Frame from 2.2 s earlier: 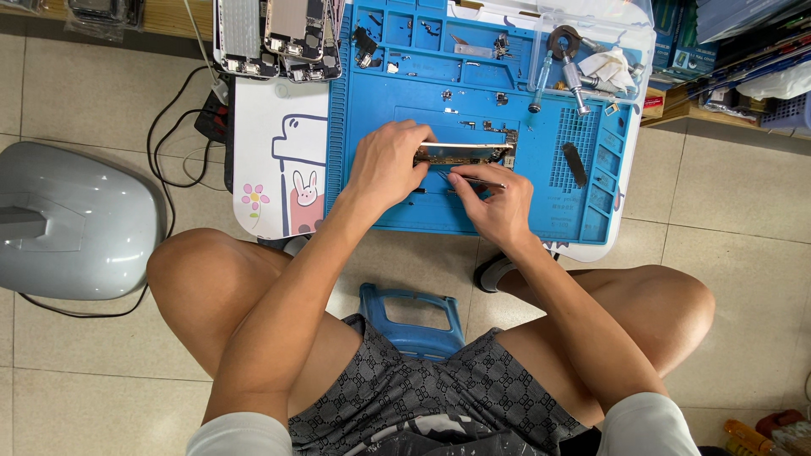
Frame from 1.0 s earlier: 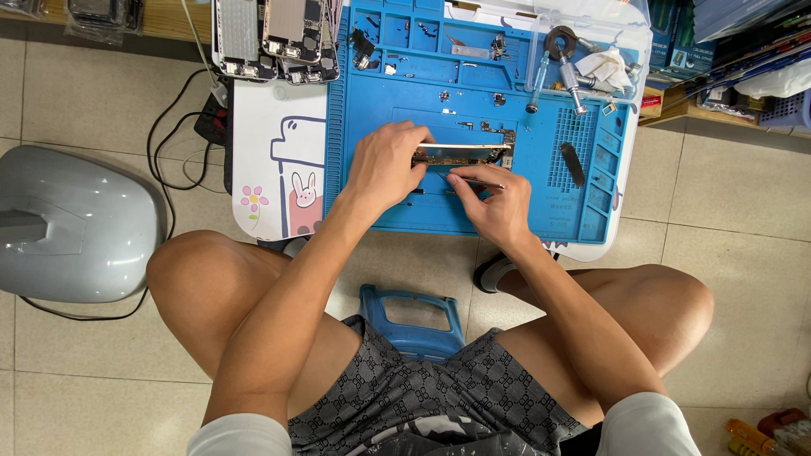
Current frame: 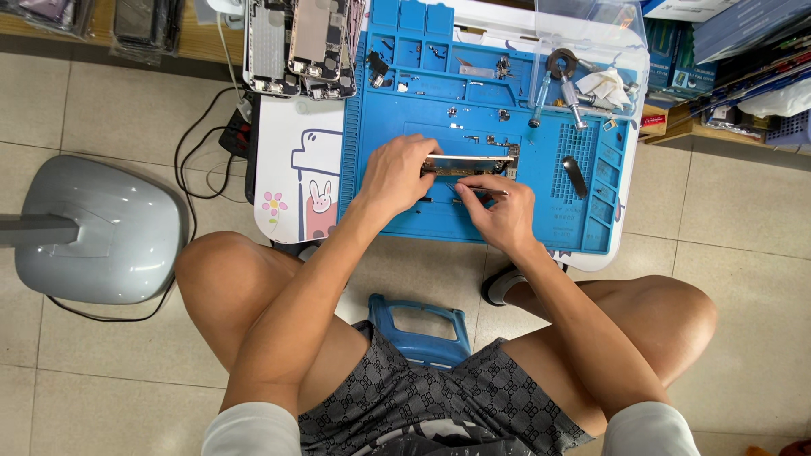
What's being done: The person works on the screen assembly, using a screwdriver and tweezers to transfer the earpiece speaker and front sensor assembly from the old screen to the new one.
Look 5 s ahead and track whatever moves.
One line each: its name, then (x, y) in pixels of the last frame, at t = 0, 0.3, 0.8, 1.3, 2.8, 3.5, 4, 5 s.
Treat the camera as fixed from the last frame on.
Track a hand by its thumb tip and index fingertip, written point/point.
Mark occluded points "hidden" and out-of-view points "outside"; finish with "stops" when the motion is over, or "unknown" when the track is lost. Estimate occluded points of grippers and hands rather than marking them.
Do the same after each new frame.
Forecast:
curved metal tweezers: (483, 190) (482, 189) (475, 185) (480, 194) (482, 190) (486, 195) (486, 195) (558, 109)
right hand: (463, 183)/(459, 181) (464, 182)/(460, 180) (459, 184)/(457, 181) (466, 195)/(465, 190) (462, 184)/(458, 184) (466, 191)/(461, 190) (464, 189)/(459, 189) (532, 96)/(533, 96)

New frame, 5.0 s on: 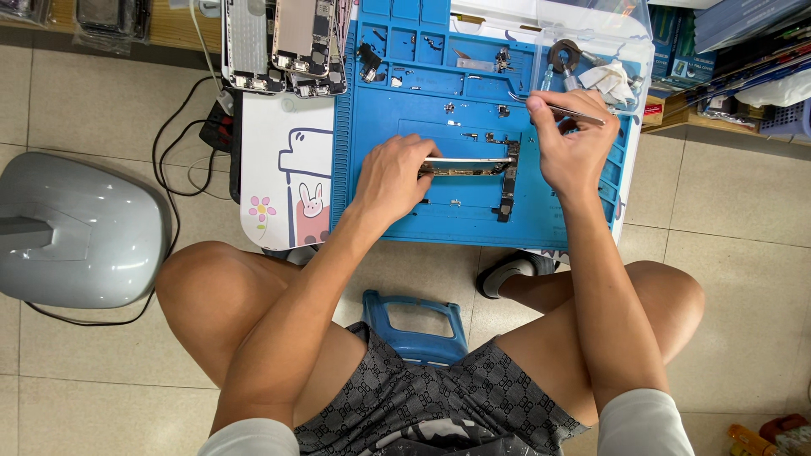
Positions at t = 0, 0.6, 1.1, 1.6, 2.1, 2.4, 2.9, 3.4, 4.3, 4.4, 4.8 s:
curved metal tweezers: (558, 110) (532, 93) (526, 94) (536, 103) (482, 197) (480, 192) (480, 192) (511, 173) (505, 98) stops
right hand: (531, 97)/(532, 96) (507, 86)/(513, 81) (509, 87)/(509, 87) (512, 90)/(514, 91) (462, 186)/(463, 187) (460, 181)/(459, 181) (460, 181)/(460, 182) (472, 167)/(474, 166) (498, 90)/(492, 87) stops

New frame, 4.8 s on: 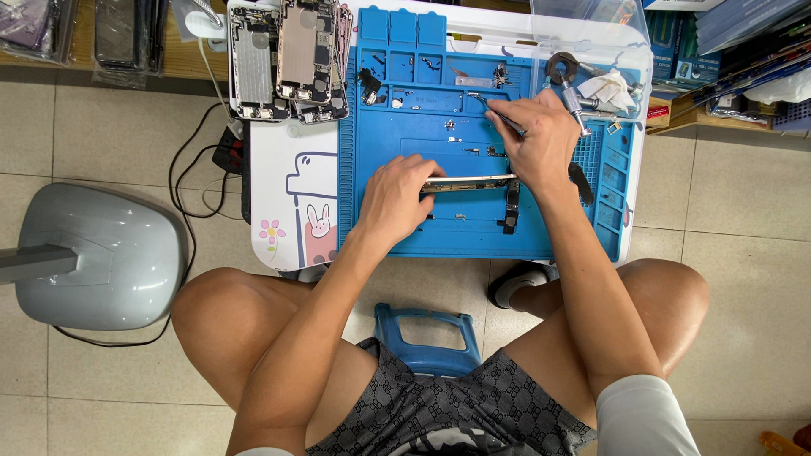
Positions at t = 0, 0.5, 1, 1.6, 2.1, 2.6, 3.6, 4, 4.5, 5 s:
curved metal tweezers: (504, 118) (503, 117) (506, 118) (590, 189) (595, 223) (584, 223) stops
silver precision screwdriver: (572, 101) (572, 101) (572, 101) (572, 101) (572, 101) (572, 101) (607, 120) (577, 165) (612, 150) (575, 107)
left hand: (429, 197)/(438, 178) (428, 195)/(438, 176) (428, 196)/(438, 177) (441, 186)/(442, 187) (435, 188)/(436, 184) (467, 190)/(469, 179) (456, 186)/(454, 183) (453, 186)/(455, 180) (448, 187)/(457, 178) (445, 177)/(447, 184)
right hand: (496, 107)/(489, 105) (496, 109)/(491, 106) (497, 109)/(491, 105) (565, 184)/(574, 162) (581, 209)/(582, 200) (584, 180)/(592, 173) (623, 127)/(626, 121) (574, 155)/(579, 160) (603, 136)/(601, 136) (575, 115)/(570, 98)

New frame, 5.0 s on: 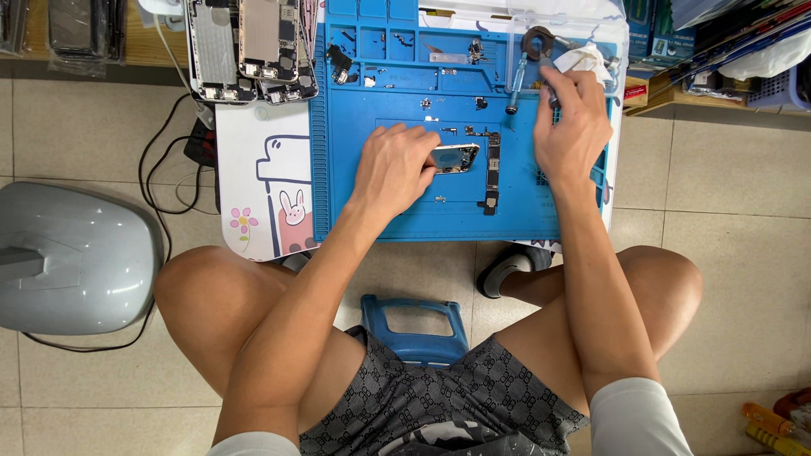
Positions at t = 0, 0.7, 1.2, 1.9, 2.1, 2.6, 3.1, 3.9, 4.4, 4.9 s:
blue precision screwdriver: (517, 84) (529, 101) (483, 162) (468, 156) (467, 156) (456, 157) hidden hidden hidden hidden
right hand: (549, 88)/(544, 69) (518, 87)/(521, 79) (483, 153)/(481, 158) (460, 144)/(464, 154) (459, 144)/(464, 153) (456, 147)/(453, 140) (455, 141)/(450, 136) (453, 141)/(453, 128) (449, 143)/(446, 135) (451, 147)/(444, 134)

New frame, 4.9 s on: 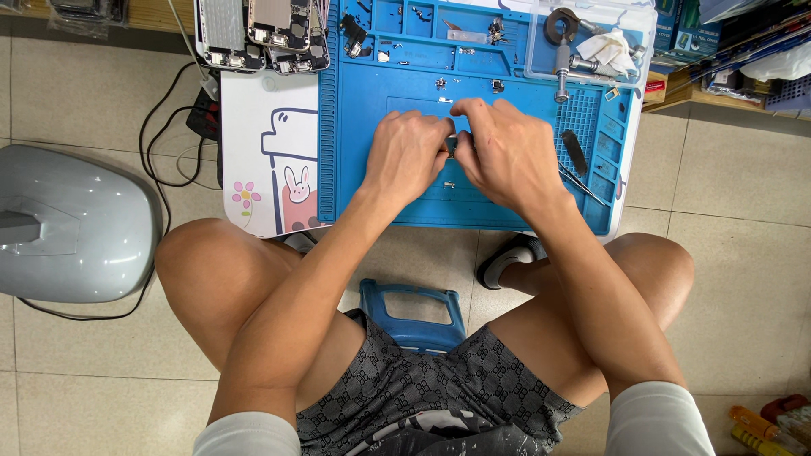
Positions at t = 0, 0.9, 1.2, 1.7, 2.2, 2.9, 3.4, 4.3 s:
blue precision screwdriver: hidden (494, 156) (500, 175) (497, 173) hidden hidden (512, 166) (490, 147)
right hand: (467, 128)/(460, 114) (485, 153)/(494, 150) (499, 177)/(499, 175) (493, 175)/(494, 164) (494, 182)/(473, 166) (497, 190)/(479, 177) (507, 166)/(494, 163) (477, 142)/(479, 143)

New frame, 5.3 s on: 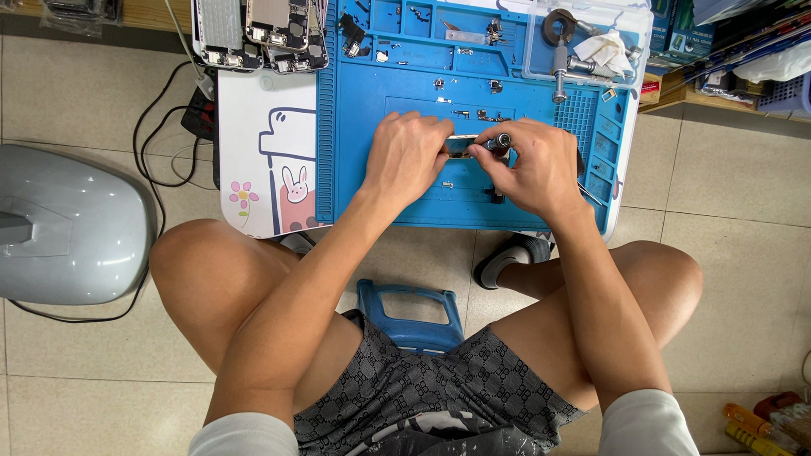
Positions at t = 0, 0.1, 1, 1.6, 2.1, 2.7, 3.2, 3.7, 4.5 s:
blue precision screwdriver: (492, 144) (491, 145) (491, 145) (491, 143) (471, 136) hidden hidden (481, 139) (483, 137)
right hand: (479, 143)/(478, 142) (479, 143)/(479, 142) (476, 143)/(479, 144) (482, 143)/(483, 143) (483, 124)/(476, 122) (480, 129)/(472, 105) (483, 124)/(480, 118) stops

